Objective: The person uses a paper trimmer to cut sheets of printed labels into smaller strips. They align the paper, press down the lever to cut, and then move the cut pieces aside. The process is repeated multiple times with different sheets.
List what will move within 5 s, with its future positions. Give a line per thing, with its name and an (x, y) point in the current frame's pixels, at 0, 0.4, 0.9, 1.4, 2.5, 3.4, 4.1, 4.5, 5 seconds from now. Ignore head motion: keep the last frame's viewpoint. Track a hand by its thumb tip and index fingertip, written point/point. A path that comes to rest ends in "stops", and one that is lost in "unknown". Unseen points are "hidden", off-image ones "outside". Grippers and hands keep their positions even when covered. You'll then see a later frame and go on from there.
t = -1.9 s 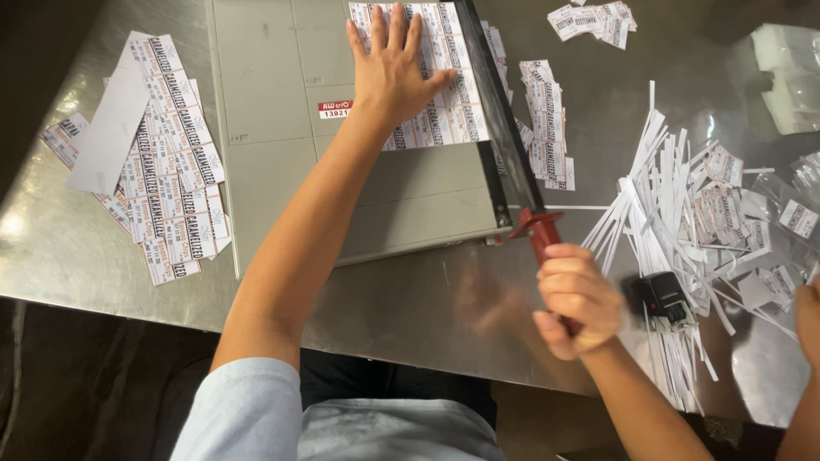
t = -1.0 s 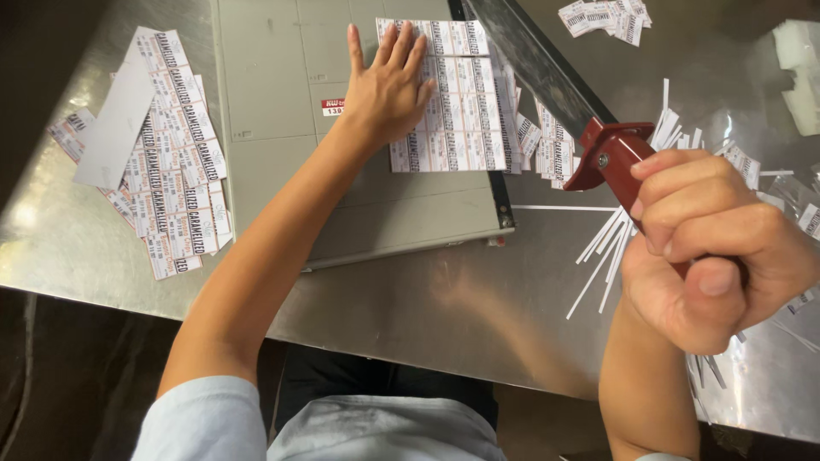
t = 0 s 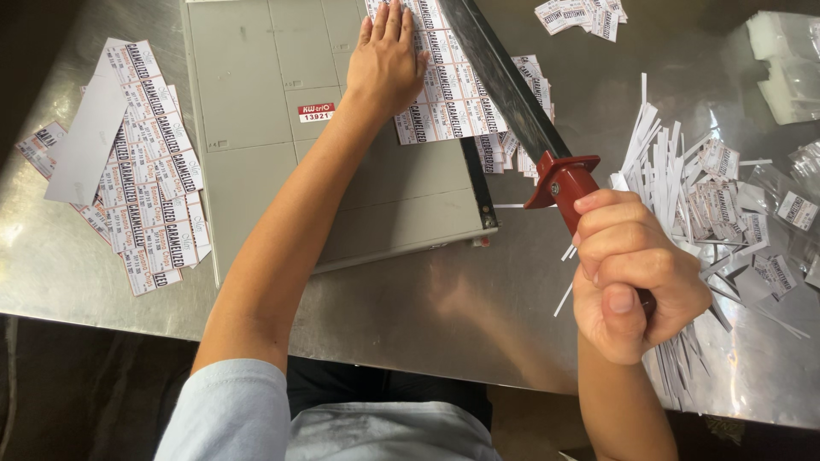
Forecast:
trimmer blade lever with red handle: (541, 143) (530, 160) (515, 172) (506, 175) (562, 120) (534, 143) (508, 164) (504, 170) (603, 146)
printed label sheet: (438, 69) (437, 71) (434, 76) (431, 76) (453, 64) (455, 65) (447, 65) (446, 66) (425, 82)
left hand: (425, 50)/(403, 8) (425, 52)/(403, 11) (426, 53)/(405, 12) (425, 53)/(403, 10) (441, 55)/(419, 2) (442, 55)/(421, 2) (445, 55)/(423, 2) (444, 57)/(420, 4) (429, 68)/(411, 14)
right hand: (617, 290)/(602, 276) (581, 305)/(575, 291) (539, 307)/(547, 303) (523, 308)/(534, 306) (674, 281)/(640, 252) (600, 307)/(591, 288) (539, 312)/(542, 305) (526, 313)/(532, 306) (705, 343)/(666, 263)

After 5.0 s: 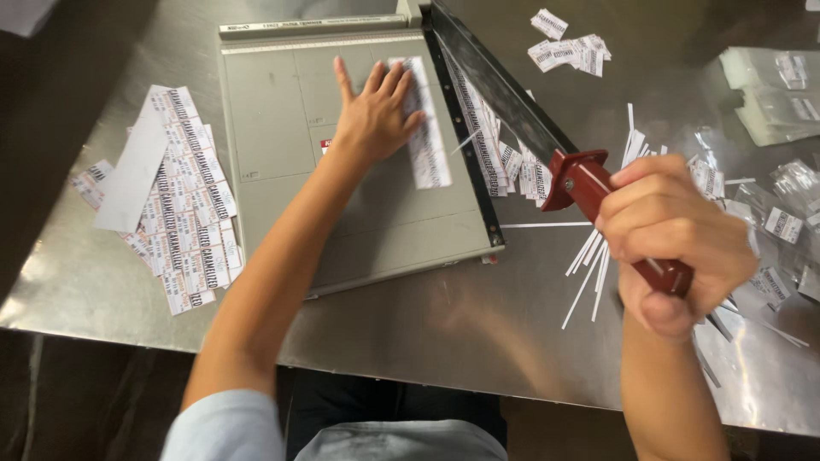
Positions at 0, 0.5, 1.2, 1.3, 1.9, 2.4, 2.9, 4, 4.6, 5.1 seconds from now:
printed label sheet: (420, 123) (349, 180) (339, 180) (333, 183) (325, 167) (366, 140) (399, 106) (290, 197) stops
small cut label piece: hidden (381, 155) (486, 168) (505, 149) hidden hidden hidden hidden hidden hidden
pile of cut label strips: (510, 160) (510, 160) (510, 160) (510, 160) (462, 135) (509, 114) (575, 54) (571, 68) stops
small bunch of label strips: (141, 164) (141, 164) (141, 164) (141, 164) (141, 164) (141, 164) (141, 164) (141, 164) (101, 127) outside
left hand: (423, 111)/(406, 68) (363, 156)/(353, 111) (366, 162)/(356, 126) (365, 164)/(357, 128) (364, 160)/(355, 125) (368, 163)/(359, 123) (367, 164)/(355, 122) (185, 130)/(124, 94) (93, 140)/(84, 136) outside
right hand: (657, 302)/(628, 250) (443, 183)/(456, 160) (495, 166)/(497, 146) (508, 149)/(507, 127) (473, 135)/(473, 96) (472, 119)/(470, 86) (546, 76)/(541, 47) (562, 290)/(556, 270) (503, 299)/(500, 282) (502, 298)/(500, 281)

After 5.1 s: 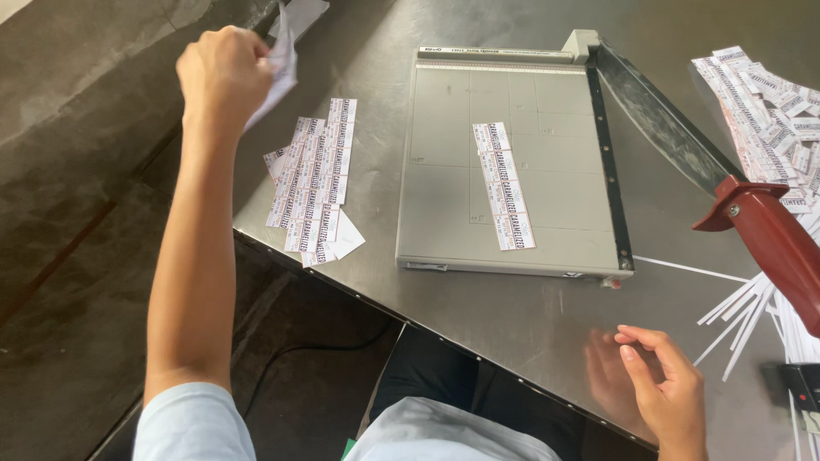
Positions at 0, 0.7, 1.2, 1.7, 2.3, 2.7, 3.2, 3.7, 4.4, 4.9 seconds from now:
small bunch of label strips: (275, 70) (492, 198) (492, 198) (492, 198) (492, 198) hidden hidden hidden hidden hidden
stack of printed label strips: (316, 177) (316, 177) (329, 182) (298, 175) (436, 123) (475, 156) (492, 196) (521, 264) (497, 217) (506, 213)
left hand: (255, 64)/(262, 56) (465, 195)/(455, 169) (348, 171)/(302, 156) (309, 156)/(297, 140) (441, 125)/(433, 78) (489, 173)/(474, 135) (484, 150)/(479, 106) (493, 208)/(475, 180) (436, 216)/(436, 168) (446, 217)/(453, 175)
right hand: (627, 348)/(626, 330) (625, 353)/(624, 334) (623, 349)/(623, 330) (619, 350)/(620, 332) (529, 294)/(577, 226) (496, 236)/(522, 205) (557, 299)/(569, 271) (530, 325)/(581, 286) (563, 227)/(566, 206) (565, 226)/(567, 212)

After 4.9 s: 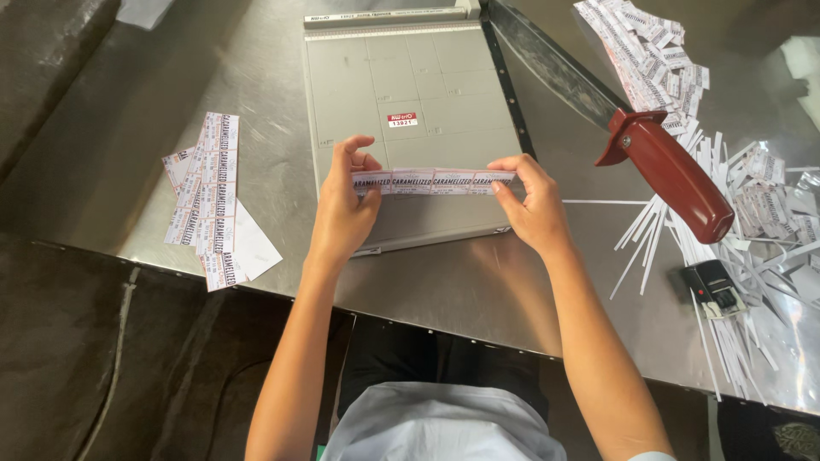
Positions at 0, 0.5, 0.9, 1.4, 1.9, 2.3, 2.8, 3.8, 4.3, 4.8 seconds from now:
trimmer blade lever with red handle: (612, 111) (612, 111) (612, 111) (612, 111) (612, 111) (612, 111) (612, 111) (625, 94) (585, 147) (581, 152)
stack of printed label strips: (433, 182) (430, 183) (428, 176) (427, 197) (445, 197) (441, 191) (431, 199) (427, 190) stops
left hand: (370, 191)/(370, 143) (376, 188)/(380, 174) (448, 180)/(454, 153) (454, 175)/(444, 177) (456, 185)/(443, 182) (455, 192)/(437, 179) (440, 185)/(430, 186) (494, 91)/(486, 74) (487, 88)/(484, 71) (489, 84)/(483, 71)
right hand: (494, 183)/(494, 168) (496, 181)/(495, 172) (490, 181)/(487, 172) (490, 176)/(491, 177) (501, 178)/(502, 175) (505, 184)/(502, 173) (499, 186)/(506, 191) (667, 198)/(681, 199) (604, 256)/(620, 266) (598, 262)/(614, 273)

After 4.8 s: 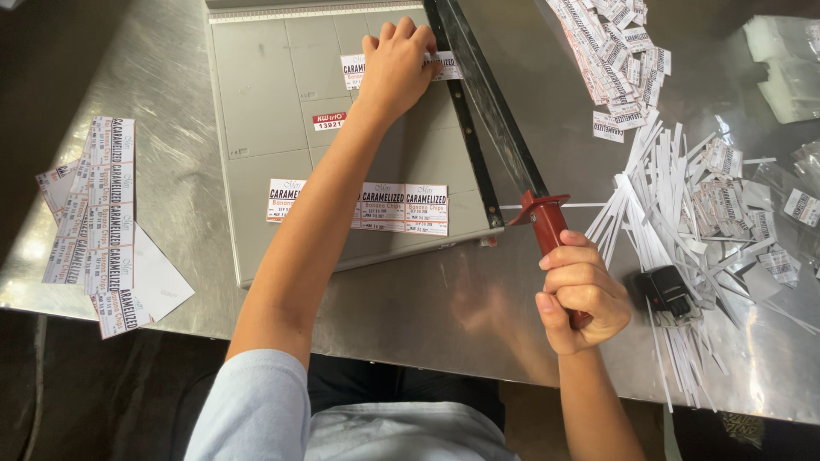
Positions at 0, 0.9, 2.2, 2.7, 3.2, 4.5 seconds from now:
trimmer blade lever with red handle: (525, 173) (523, 173) (520, 175) (511, 180) (557, 118) (526, 172)
printed label strip: (411, 68) (409, 68) (409, 70) (402, 69) (439, 68) (437, 60)
right hand: (543, 290)/(559, 301) (550, 289)/(564, 295) (547, 286)/(561, 293) (533, 289)/(550, 302) (611, 229)/(635, 217) (545, 281)/(562, 279)

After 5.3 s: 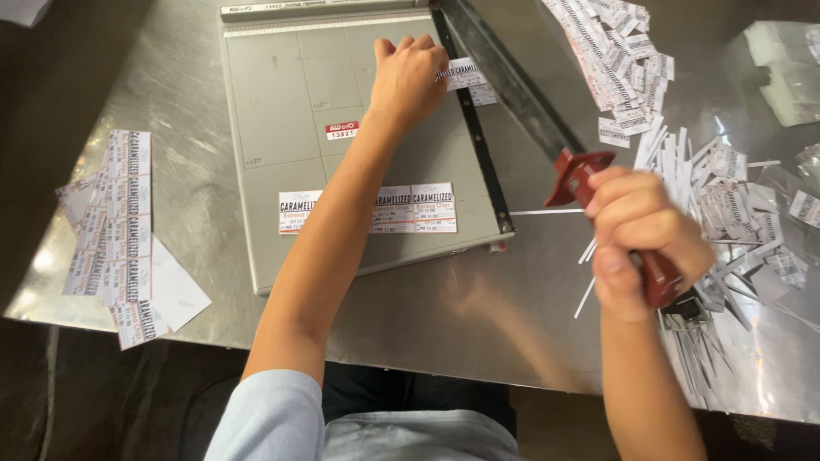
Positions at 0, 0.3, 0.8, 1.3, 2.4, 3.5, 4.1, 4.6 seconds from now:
trimmer blade lever with red handle: (561, 147) (543, 179) (539, 181) (527, 192) (588, 112) (602, 134) (553, 183) (548, 184)
printed label strip: (455, 74) (454, 76) (455, 74) (455, 73) (488, 95) (541, 127) hidden hidden
printed label strip: hidden hidden hidden hidden hidden (430, 104) (421, 76) (418, 73)
left hand: (442, 81)/(441, 71) (449, 81)/(444, 70) (447, 74)/(446, 67) (453, 77)/(448, 71) (482, 112)/(477, 89) (417, 96)/(424, 69) (438, 77)/(444, 65) (440, 75)/(445, 62)
right hand: (602, 251)/(615, 243) (562, 283)/(577, 280) (557, 290)/(573, 287) (532, 299)/(551, 300) (657, 203)/(655, 193) (643, 233)/(648, 222) (560, 294)/(577, 288) (554, 296)/(573, 292)

